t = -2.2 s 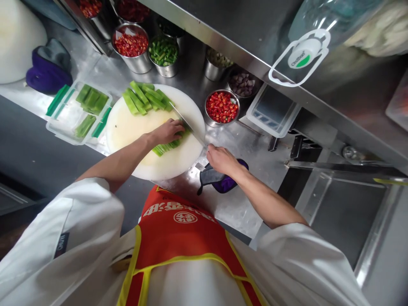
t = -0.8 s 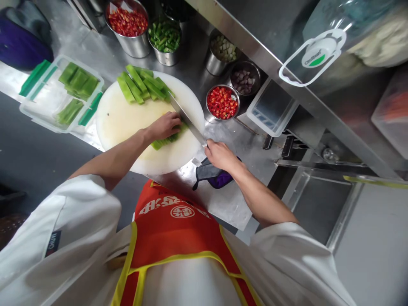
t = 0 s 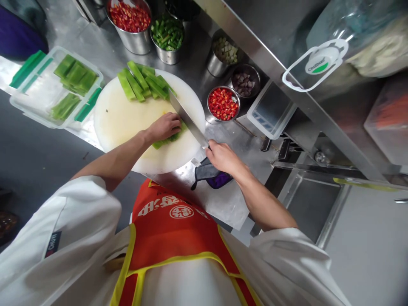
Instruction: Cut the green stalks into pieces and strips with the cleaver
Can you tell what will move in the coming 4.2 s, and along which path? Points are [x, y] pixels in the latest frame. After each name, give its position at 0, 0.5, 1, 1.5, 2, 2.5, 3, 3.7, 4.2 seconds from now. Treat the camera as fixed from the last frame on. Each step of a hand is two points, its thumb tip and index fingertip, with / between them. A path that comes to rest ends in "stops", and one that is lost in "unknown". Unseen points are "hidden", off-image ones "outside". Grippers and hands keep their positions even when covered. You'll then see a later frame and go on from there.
steel cleaver with black handle: [189, 122] [186, 120] [185, 122] [185, 123] [184, 123] [182, 122] [185, 124] [180, 125] [177, 123]
bunch of green stalk slices: [170, 136] [170, 136] [171, 133] [171, 134] [174, 133] [176, 131] stops
left hand: [181, 129]/[181, 129] [178, 132]/[181, 128] [177, 132]/[181, 128] [177, 131]/[181, 128] [176, 133]/[178, 130] stops
right hand: [205, 148]/[205, 149] [203, 148]/[203, 148] [203, 149]/[202, 149] [202, 150]/[202, 151] [201, 150]/[201, 150] [201, 150]/[200, 150] [201, 151]/[201, 152] [198, 152]/[199, 151] [197, 151]/[197, 150]

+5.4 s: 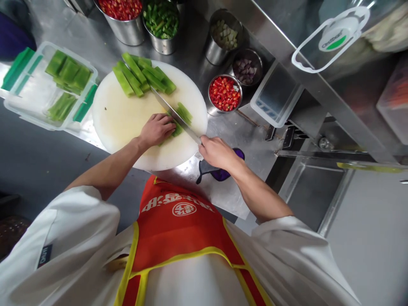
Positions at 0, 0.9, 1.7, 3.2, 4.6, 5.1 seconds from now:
steel cleaver with black handle: [178, 118] [176, 118] [173, 119] [170, 121] [166, 122] [167, 122]
left hand: [174, 131]/[177, 128] [173, 132]/[175, 129] [173, 132]/[175, 130] [171, 134]/[173, 133] stops
right hand: [199, 145]/[200, 145] [197, 146]/[197, 145] [196, 148]/[197, 147] [194, 148]/[194, 147] [190, 150]/[191, 149] [188, 149]/[189, 148]

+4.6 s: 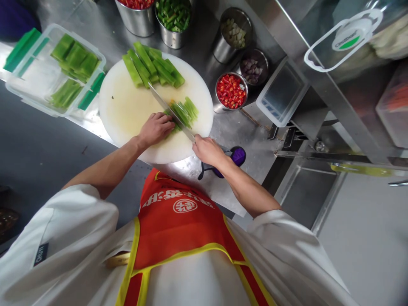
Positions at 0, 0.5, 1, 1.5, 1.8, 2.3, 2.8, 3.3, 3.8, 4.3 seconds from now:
left hand: [175, 129]/[177, 127] [174, 129]/[176, 127] [172, 131]/[176, 127] [173, 131]/[175, 128] [173, 131]/[175, 129] [161, 132]/[171, 132] [162, 131]/[172, 131] [161, 131]/[173, 132] [161, 131]/[171, 132] [161, 131]/[169, 130]
right hand: [197, 144]/[197, 143] [194, 143]/[194, 143] [197, 146]/[197, 146] [195, 145]/[195, 145] [195, 146]/[196, 146] [191, 143]/[192, 143] [190, 144]/[190, 143] [190, 144]/[190, 144] [187, 144]/[188, 143] [189, 147]/[189, 145]

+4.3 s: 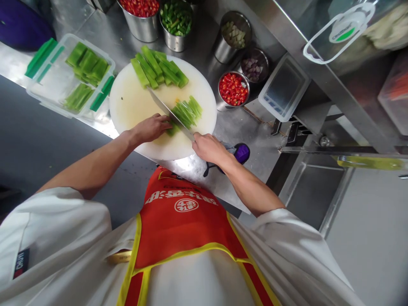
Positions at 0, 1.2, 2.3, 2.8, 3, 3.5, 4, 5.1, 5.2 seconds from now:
steel cleaver with black handle: [173, 116] [171, 118] [169, 119] [167, 120] [167, 120] [166, 122] [165, 123] stops
right hand: [194, 142]/[194, 142] [194, 144]/[195, 144] [189, 146]/[190, 145] [190, 146]/[190, 146] [190, 147]/[190, 147] [189, 147]/[189, 147] [188, 149]/[189, 149] stops

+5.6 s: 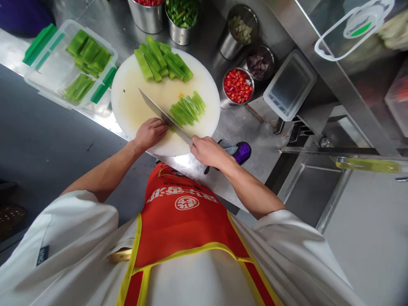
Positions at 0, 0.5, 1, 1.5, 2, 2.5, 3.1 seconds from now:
steel cleaver with black handle: [168, 119] [170, 115] [187, 121] [166, 131] [163, 134] [178, 140] [227, 112]
left hand: [167, 131]/[171, 131] [167, 131]/[169, 132] [177, 129]/[176, 127] [183, 102]/[172, 104] [190, 114]/[187, 118] [188, 121]/[184, 121] [166, 110]/[162, 111]
right hand: [192, 146]/[194, 147] [193, 144]/[189, 141] [207, 158]/[193, 144] [191, 159]/[174, 152] [187, 161]/[172, 154] [204, 170]/[188, 162] [241, 133]/[236, 140]

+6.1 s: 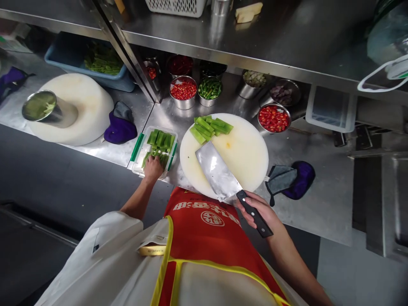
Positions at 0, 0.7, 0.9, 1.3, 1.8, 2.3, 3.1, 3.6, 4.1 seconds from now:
steel cleaver with black handle: [219, 173] [255, 177] [257, 177] [259, 170] [244, 173] [237, 172] [232, 163] [239, 173] hidden
flat green stalk piece: [198, 136] [201, 128] [199, 129] [226, 167] [230, 166] [230, 166] [231, 166] [231, 168] [232, 169]
left hand: [162, 163]/[160, 159] [209, 135]/[197, 120] [208, 134]/[196, 121] [230, 175]/[224, 160] [230, 172]/[231, 170] [230, 172]/[232, 171] stops
right hand: [244, 199]/[242, 202] [264, 214]/[261, 216] [269, 214]/[265, 216] [283, 198]/[278, 204] [273, 202]/[259, 195] [272, 205]/[258, 196] [260, 191]/[249, 186] [272, 203]/[260, 198] unknown

